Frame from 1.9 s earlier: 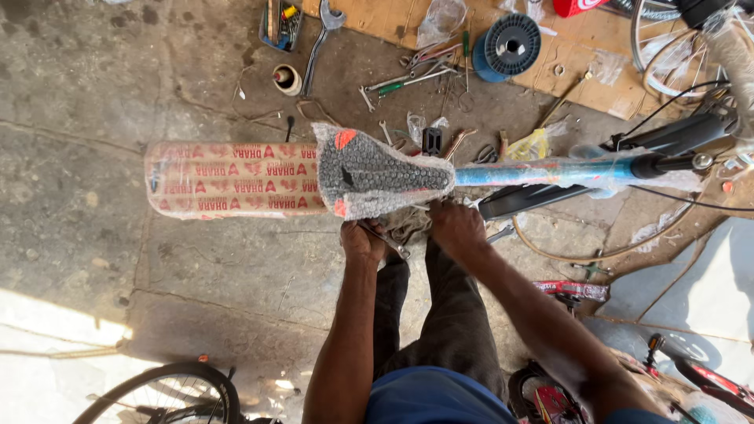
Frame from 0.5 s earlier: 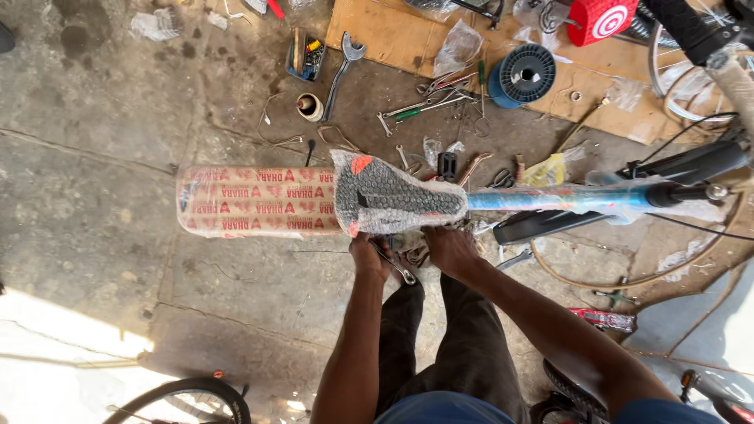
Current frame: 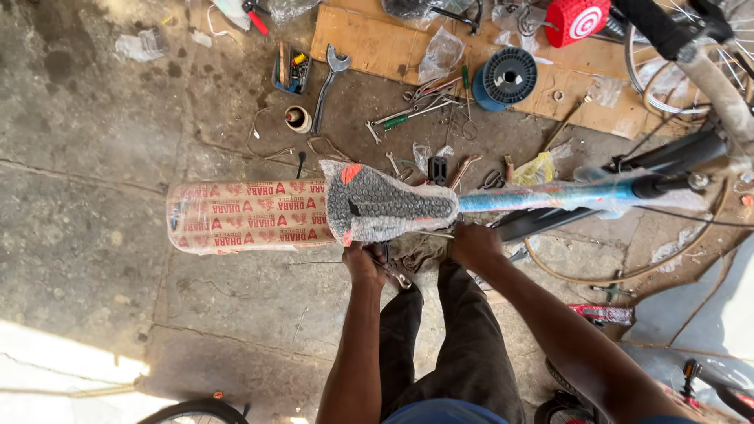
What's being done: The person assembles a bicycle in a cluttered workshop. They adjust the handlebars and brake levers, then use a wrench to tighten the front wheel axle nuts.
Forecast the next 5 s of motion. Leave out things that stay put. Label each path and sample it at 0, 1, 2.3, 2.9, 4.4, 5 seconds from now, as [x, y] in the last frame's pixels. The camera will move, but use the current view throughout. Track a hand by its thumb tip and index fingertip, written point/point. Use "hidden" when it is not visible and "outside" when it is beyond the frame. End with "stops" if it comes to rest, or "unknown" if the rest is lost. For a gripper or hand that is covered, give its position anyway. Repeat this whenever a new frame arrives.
long steel ring spanner: [390, 269] [395, 265] [390, 263] [391, 263] [370, 289] [565, 240]
small thin spanner: [442, 236] [468, 241] hidden [435, 231] [478, 259] [544, 265]
left hand: [359, 235]/[365, 235] [358, 232]/[372, 235] [360, 229]/[365, 231] [360, 228]/[366, 231] [350, 253]/[358, 257] [559, 236]/[542, 229]
right hand: [455, 242]/[462, 235] [426, 238]/[425, 233] [430, 244]/[426, 227] [439, 243]/[454, 239] [465, 261]/[462, 258] [560, 258]/[548, 258]

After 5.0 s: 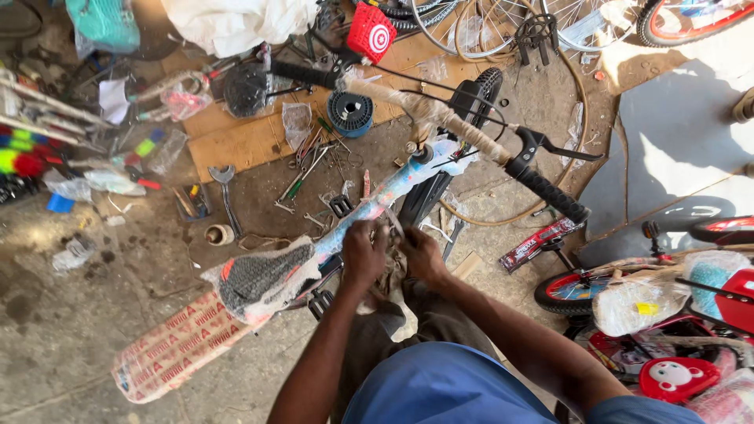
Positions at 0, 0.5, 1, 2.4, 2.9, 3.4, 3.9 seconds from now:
blue bicycle in protective wrapping: [375, 206] [370, 210] [358, 217] [335, 242] [353, 229] [371, 227] [369, 225]
long steel ring spanner: [395, 224] [414, 214] [393, 196] [368, 196] [379, 226] [384, 221] [440, 212]
small thin spanner: [412, 244] [441, 220] hidden hidden hidden hidden hidden
left hand: [384, 226]/[377, 226] [398, 135]/[393, 105] [404, 137]/[388, 98] [404, 167]/[385, 121] [403, 177]/[374, 136] [322, 183]/[306, 163] [318, 178]/[303, 165]
right hand: [398, 238]/[397, 242] [413, 193]/[400, 210] [386, 192]/[375, 196] [389, 185]/[359, 199] [401, 193]/[374, 220] [403, 203]/[378, 224] [436, 205]/[434, 227]

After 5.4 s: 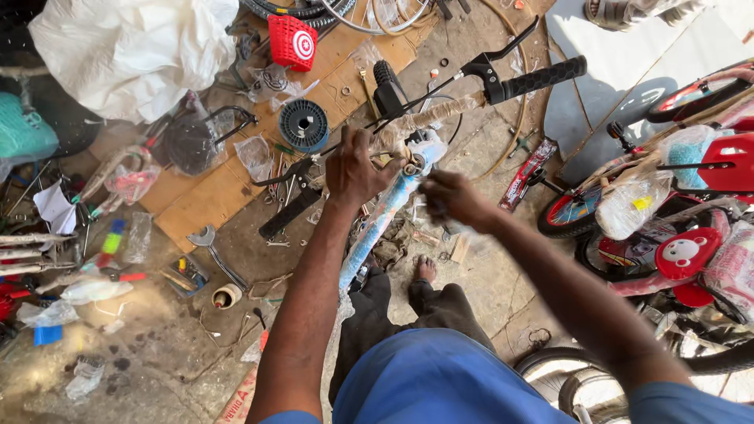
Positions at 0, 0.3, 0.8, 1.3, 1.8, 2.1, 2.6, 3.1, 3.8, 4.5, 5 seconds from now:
blue bicycle in protective wrapping: [377, 224] [367, 244] [367, 239] [370, 241] [380, 239] [378, 240] [376, 238] [372, 238] [370, 258] [419, 214] [400, 232]
long steel ring spanner: [438, 188] [388, 215] [401, 236] [439, 172] [386, 218] [385, 223] [479, 133] [406, 236] [491, 166] [502, 248] [501, 229]
left hand: [400, 160]/[368, 141] [408, 168]/[367, 139] [407, 171]/[369, 146] [414, 177]/[373, 156] [413, 176]/[375, 152] [413, 176]/[371, 151] [411, 181]/[377, 157] [408, 176]/[377, 151] [421, 182]/[410, 173] [414, 168]/[399, 174] [418, 172]/[402, 169]
right hand: [428, 182]/[422, 196] [401, 184]/[390, 190] [406, 188]/[399, 196] [428, 189]/[438, 197] [405, 191]/[395, 188] [403, 190]/[394, 190] [430, 168]/[444, 173] [413, 198]/[406, 206] [479, 161]/[475, 173] [490, 230]/[480, 221] [501, 236]/[487, 218]

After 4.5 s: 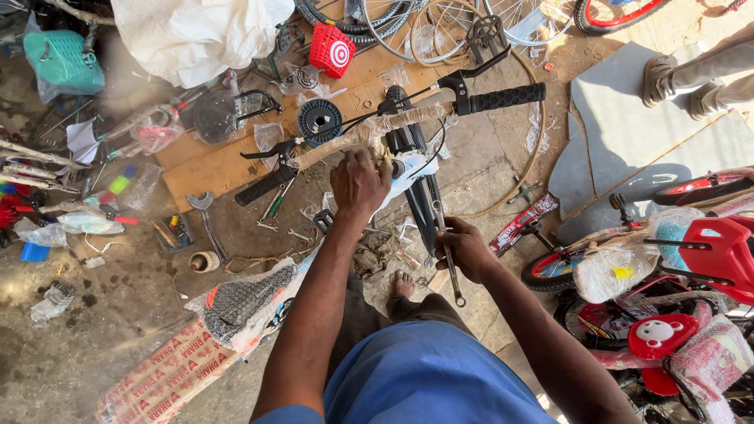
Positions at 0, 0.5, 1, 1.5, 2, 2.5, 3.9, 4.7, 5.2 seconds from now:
blue bicycle in protective wrapping: [379, 203] [357, 214] [347, 219] [337, 218] [333, 217] [327, 217] [337, 217] stops
long steel ring spanner: [449, 253] [449, 232] [433, 157] [378, 146] [373, 136] [367, 132] [383, 162] [391, 160] [411, 174]
left hand: [383, 158]/[370, 162] [385, 161]/[373, 157] [315, 167]/[293, 156] [283, 186]/[277, 172] [288, 179]/[284, 173] [296, 185]/[293, 179] stops
right hand: [441, 232]/[436, 224] [446, 236]/[441, 221] [446, 177]/[440, 155] [398, 161]/[398, 149] [370, 146]/[371, 128] [373, 113]/[358, 104] [382, 172]/[388, 166] [380, 169]/[396, 172] [410, 178]/[413, 174]

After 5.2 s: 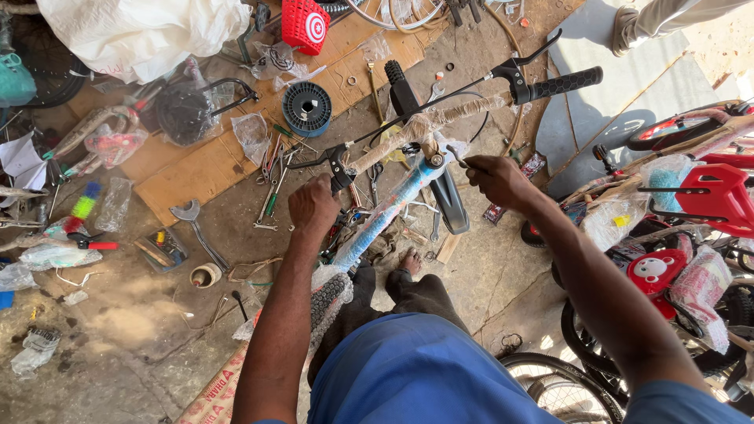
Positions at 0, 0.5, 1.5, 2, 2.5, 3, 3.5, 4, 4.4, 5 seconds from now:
blue bicycle in protective wrapping: [384, 214] [385, 215] [380, 216] [392, 209] [394, 210] [394, 209] [395, 206] [395, 207] [395, 208] [402, 208]
long steel ring spanner: [467, 166] [464, 170] [434, 202] [586, 63] [595, 196] [578, 231] [597, 201] [602, 192] [606, 176] [610, 170]
left hand: [333, 193]/[327, 187] [332, 195]/[327, 186] [334, 191]/[326, 184] [331, 189]/[323, 181] [349, 98]/[349, 90] [378, 62]/[376, 63] [364, 108]/[358, 85] [354, 110]/[350, 97] [353, 127]/[346, 111] [357, 130]/[342, 116]
right hand: [469, 171]/[465, 164] [451, 169]/[446, 173] [434, 176]/[427, 182] [545, 43]/[555, 45] [586, 172]/[591, 175] [573, 207]/[572, 216] [584, 175]/[586, 174] [586, 165]/[588, 168] [587, 153]/[589, 159] [588, 144]/[590, 147]

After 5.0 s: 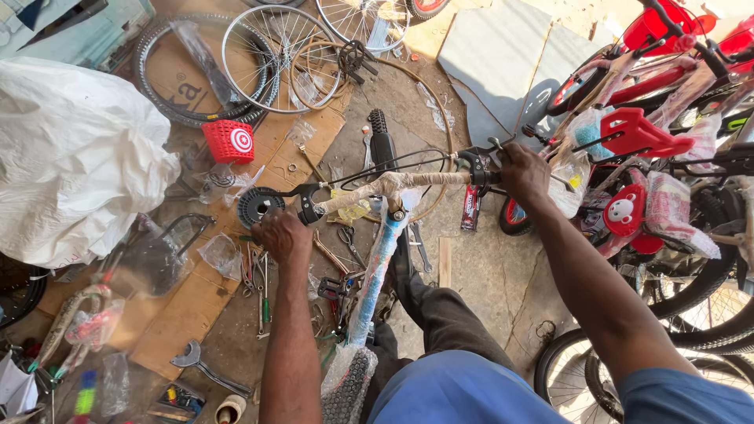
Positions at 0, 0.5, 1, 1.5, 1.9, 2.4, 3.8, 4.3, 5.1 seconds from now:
blue bicycle in protective wrapping: [376, 273] [374, 274] [369, 273] [371, 272] [370, 275] [373, 274] [445, 294] [470, 282] [440, 277]
long steel ring spanner: [528, 165] [526, 162] [424, 207] [421, 214] [399, 239] [421, 226] [562, 166] [586, 219] [663, 149]
left hand: [307, 224]/[289, 218] [293, 226]/[285, 217] [291, 246]/[289, 238] [299, 243]/[292, 252] [295, 248]/[289, 250] [310, 250]/[291, 253] [387, 242]/[374, 238] [403, 189]/[401, 182] [377, 181]/[376, 180]
right hand: [500, 152]/[503, 153] [493, 148]/[497, 149] [408, 208]/[413, 211] [399, 214]/[402, 216] [393, 229]/[390, 237] [397, 216]/[401, 227] [555, 166]/[560, 164] [585, 222]/[585, 212] [663, 160]/[655, 161]

